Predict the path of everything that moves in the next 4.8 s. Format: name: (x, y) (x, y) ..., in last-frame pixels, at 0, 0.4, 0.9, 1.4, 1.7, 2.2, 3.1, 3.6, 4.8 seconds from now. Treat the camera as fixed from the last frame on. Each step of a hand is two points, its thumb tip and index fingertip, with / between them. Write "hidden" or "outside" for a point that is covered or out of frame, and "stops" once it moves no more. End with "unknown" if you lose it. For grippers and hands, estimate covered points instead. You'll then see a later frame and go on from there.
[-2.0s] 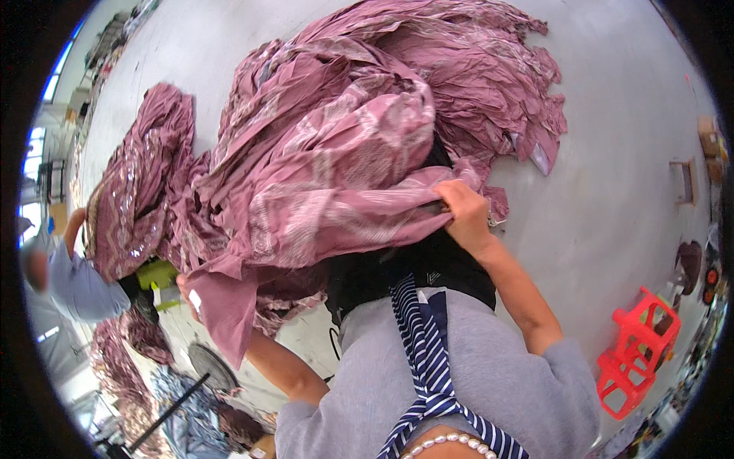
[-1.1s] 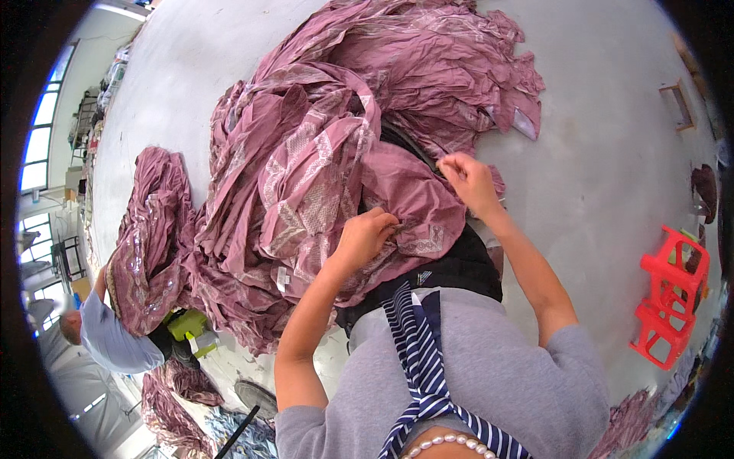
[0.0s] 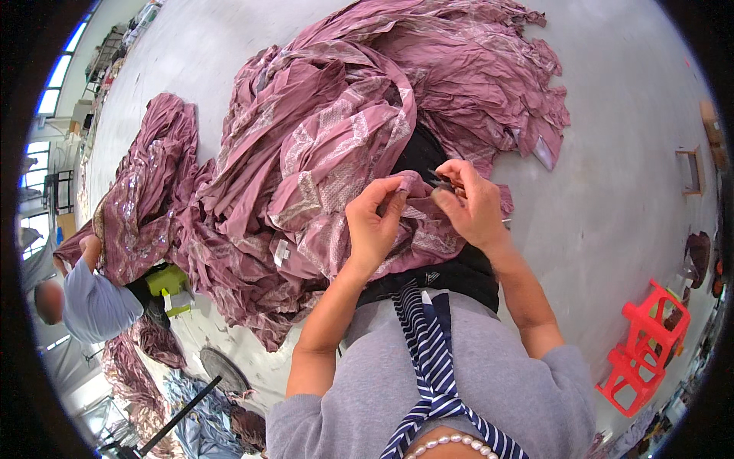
small dark thread snips: (445, 181) (443, 183) (453, 171) (441, 193) (433, 190) (436, 208) (435, 178) (437, 173) (457, 159)
left hand: (404, 192)/(404, 182) (409, 206)/(412, 195) (408, 210)/(411, 189) (403, 205)/(406, 185) (403, 206)/(405, 189) (392, 194)/(383, 197) (388, 190)/(387, 189) (393, 192)/(393, 191) (392, 195)/(406, 187)
right hand: (434, 190)/(442, 174) (419, 193)/(421, 185) (429, 178)/(432, 179) (433, 199)/(440, 190) (431, 195)/(441, 184) (431, 215)/(434, 197) (425, 189)/(435, 168) (426, 187)/(435, 172) (437, 168)/(435, 171)

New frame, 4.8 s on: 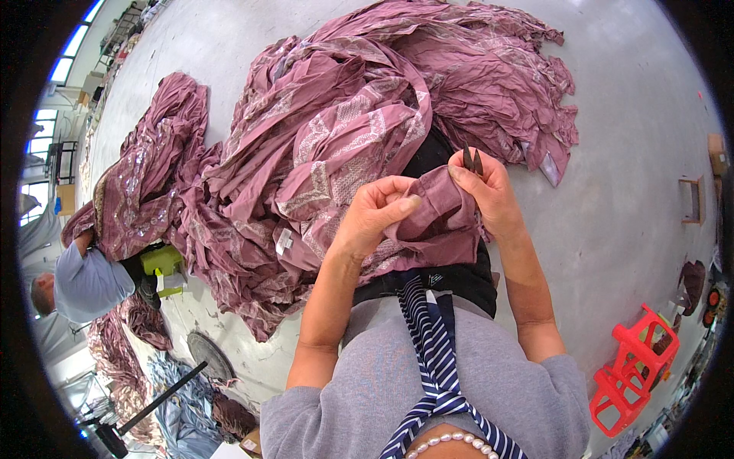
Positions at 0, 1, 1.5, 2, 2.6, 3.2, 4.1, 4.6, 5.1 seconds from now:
pink patterned garment: (344, 158) (344, 158) (341, 156) (332, 142) (251, 147) (240, 172) stops
pink patterned garment: hidden hidden hidden (487, 90) (487, 90) (483, 97) (518, 88) (513, 134) (534, 104)
small dark thread snips: (473, 164) (447, 190) (490, 164) (508, 162) (529, 156) (518, 155) (501, 153) (475, 254) (559, 229)
left hand: (406, 192)/(419, 186) (411, 193)/(427, 188) (386, 181)/(402, 180) (356, 199)/(315, 156) (156, 273)/(138, 266) (210, 311)/(196, 310) (258, 214)/(255, 206) (489, 151)/(485, 129) (505, 99)/(513, 83)
right hand: (452, 170)/(450, 174) (442, 203)/(458, 183) (471, 167)/(485, 153) (500, 159)/(501, 155) (523, 155)/(523, 159) (474, 149)/(478, 154) (490, 152)/(491, 154) (460, 260)/(461, 261) (541, 230)/(543, 230)

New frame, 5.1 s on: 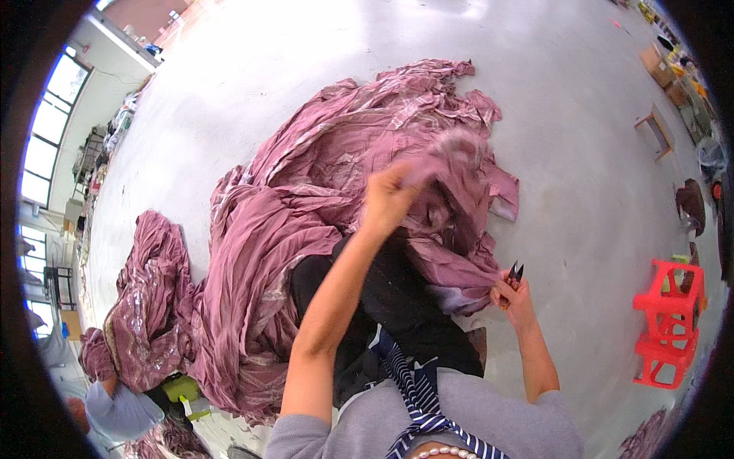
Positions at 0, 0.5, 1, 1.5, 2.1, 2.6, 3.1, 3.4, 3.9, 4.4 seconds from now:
pink patterned garment: (430, 195) (330, 288) (319, 304) (303, 318) (312, 322) (323, 313) (317, 319) (314, 316) (312, 320) (299, 324)
small dark thread snips: (515, 274) (487, 252) (388, 262) (421, 281) (416, 333) (421, 340) (414, 318) (363, 308) (372, 292) (370, 293)
left hand: (414, 189)/(417, 170) (257, 372)/(248, 347) (293, 321)/(275, 309) (354, 340)/(351, 331) (343, 350)/(340, 347) (330, 320)/(316, 312) (345, 327)/(335, 326) (363, 330)/(357, 310) (342, 334)/(339, 314) (336, 339)/(336, 322)
right hand: (498, 283)/(500, 282) (478, 261)/(476, 263) (380, 274)/(384, 255) (404, 288)/(404, 279) (422, 326)/(408, 328) (429, 333)/(419, 332) (407, 335)/(398, 317) (351, 320)/(353, 302) (358, 301)/(356, 297) (356, 303)/(357, 299)

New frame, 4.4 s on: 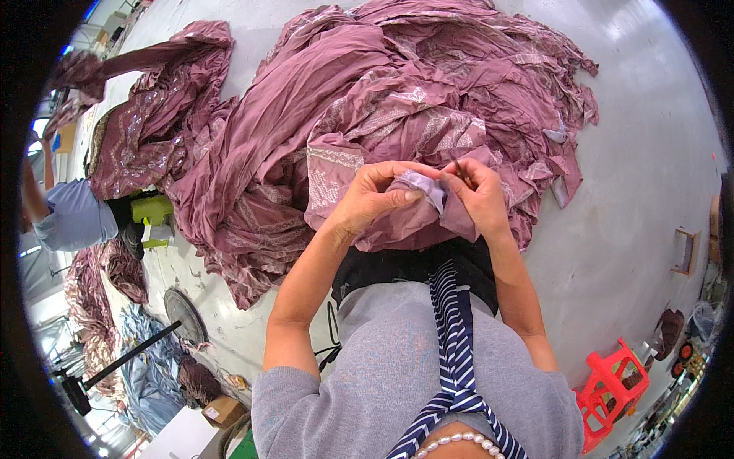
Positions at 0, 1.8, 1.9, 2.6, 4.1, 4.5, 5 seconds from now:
pink patterned garment: (401, 155) (402, 153) (402, 153) (402, 153) (406, 161) (406, 174) (409, 180)
small dark thread snips: (464, 173) (431, 187) (430, 187) (476, 164) (426, 255) (433, 259) (460, 227)
left hand: (419, 199)/(428, 180) (405, 191)/(408, 175) (405, 191)/(408, 175) (375, 194)/(388, 181) (403, 212)/(404, 187) (406, 233)/(406, 222) (415, 239)/(417, 217)
right hand: (444, 176)/(445, 172) (430, 198)/(444, 184) (429, 199)/(443, 184) (449, 157)/(456, 162) (432, 247)/(427, 239) (436, 252)/(433, 242) (453, 230)/(460, 217)

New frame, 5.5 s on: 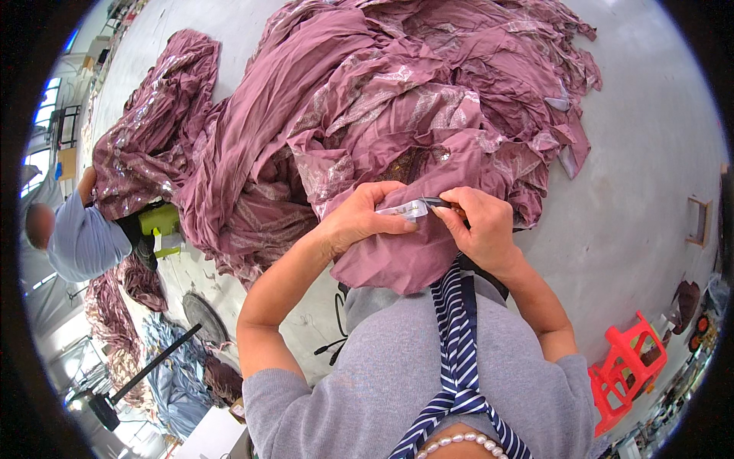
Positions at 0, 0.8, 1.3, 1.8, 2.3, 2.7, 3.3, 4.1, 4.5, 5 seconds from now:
pink patterned garment: (396, 166) (390, 159) (386, 158) (384, 158) (396, 158) (400, 164) (414, 162) stops
small dark thread snips: (439, 204) (431, 219) (407, 216) (416, 201) (451, 233) (459, 252) (521, 213) (490, 235) (433, 247) (487, 212)
left hand: (414, 233)/(420, 204) (400, 240)/(412, 208) (387, 247)/(407, 190) (391, 248)/(410, 192) (379, 272)/(393, 255) (384, 259)/(383, 245) (443, 195)/(445, 202) (442, 183)/(447, 189) (436, 190)/(448, 193) (447, 193)/(455, 203)
right hand: (439, 209)/(447, 197) (431, 228)/(441, 214) (410, 232)/(421, 211) (414, 216)/(424, 191) (456, 235)/(455, 219) (469, 243)/(465, 235) (502, 208)/(497, 206) (464, 237)/(463, 218) (433, 243)/(430, 209) (468, 203)/(476, 192)

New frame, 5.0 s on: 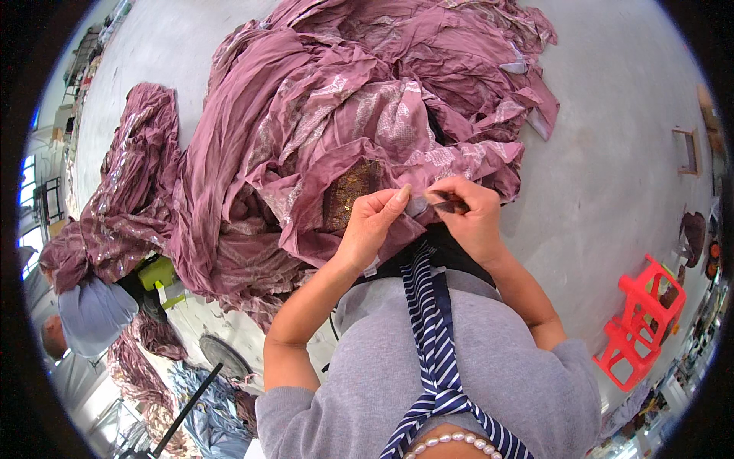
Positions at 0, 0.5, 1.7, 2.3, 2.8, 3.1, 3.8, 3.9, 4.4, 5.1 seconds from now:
pink patterned garment: (361, 166) (361, 166) (363, 166) (354, 170) (353, 164) (352, 164) (346, 160) (352, 158) (346, 162) (354, 160)
small dark thread snips: (450, 203) (468, 195) (543, 182) (515, 138) (395, 246) (402, 253) (423, 149) (410, 154) (412, 153) (411, 180)
left hand: (404, 193)/(416, 201) (394, 183)/(411, 194) (402, 209)/(398, 228) (249, 247)/(249, 244) (295, 162)/(314, 151) (322, 175)/(315, 151) (372, 183)/(364, 150) (370, 182)/(367, 153) (379, 182)/(375, 144) (368, 165)/(364, 133)
right hand: (427, 198)/(434, 184) (459, 198)/(466, 187) (535, 176)/(533, 179) (495, 138)/(492, 122) (399, 237)/(391, 229) (408, 243)/(394, 236) (378, 165)/(387, 125) (384, 155)/(390, 135) (380, 152)/(387, 151) (404, 178)/(405, 157)

